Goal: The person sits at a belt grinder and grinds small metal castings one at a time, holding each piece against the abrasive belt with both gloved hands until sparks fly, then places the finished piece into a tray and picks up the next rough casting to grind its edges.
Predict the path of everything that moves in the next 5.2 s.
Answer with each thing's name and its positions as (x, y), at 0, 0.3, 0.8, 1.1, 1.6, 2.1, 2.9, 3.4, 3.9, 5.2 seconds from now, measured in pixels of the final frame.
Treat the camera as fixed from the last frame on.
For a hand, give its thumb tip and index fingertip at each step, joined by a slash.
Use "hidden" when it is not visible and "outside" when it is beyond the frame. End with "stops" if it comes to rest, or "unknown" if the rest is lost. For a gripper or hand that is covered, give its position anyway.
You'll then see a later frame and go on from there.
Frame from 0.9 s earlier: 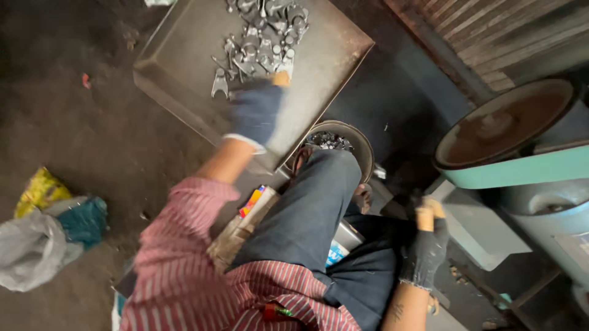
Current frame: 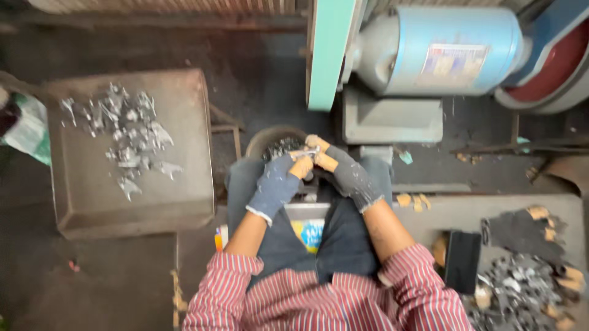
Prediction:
forked metal casting: (306, 153) (312, 120) (333, 122) (334, 120) (330, 133) (325, 120) (328, 120) (330, 118) (341, 119) (323, 159)
left hand: (308, 162)/(310, 154) (316, 121)/(312, 120) (331, 125)/(332, 124) (330, 122)/(331, 121) (327, 144)/(330, 135) (327, 128)/(327, 125) (324, 130)/(331, 125) (326, 119)/(326, 119) (341, 123)/(339, 122) (333, 186)/(326, 144)
right hand: (319, 153)/(308, 145) (316, 115)/(305, 119) (339, 122)/(333, 123) (340, 120)/(333, 123) (328, 140)/(336, 124) (330, 125)/(334, 128) (324, 121)/(322, 123) (337, 119)/(331, 121) (351, 121)/(343, 122) (316, 173)/(312, 169)

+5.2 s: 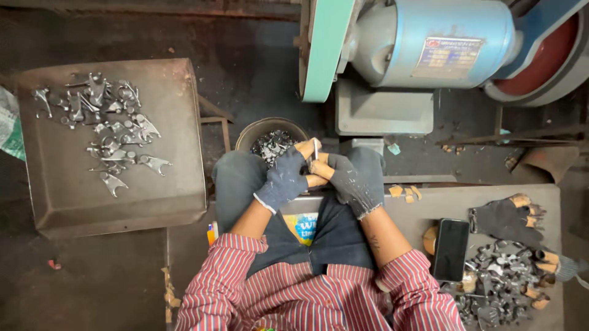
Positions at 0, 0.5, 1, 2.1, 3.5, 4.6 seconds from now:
forked metal casting: (315, 152) (313, 126) (317, 133) (310, 117) (335, 112) hidden
forked metal casting: (154, 164) (154, 164) (154, 164) (154, 164) (154, 164) (281, 146)
left hand: (325, 178)/(318, 137) (308, 117)/(318, 122) (319, 153)/(320, 119) (311, 127)/(317, 124) (330, 129)/(325, 122) (274, 146)/(270, 137)
right hand: (308, 165)/(304, 162) (306, 134)/(307, 126) (303, 146)/(306, 134) (305, 129)/(305, 121) (345, 118)/(340, 116) (289, 150)/(280, 148)

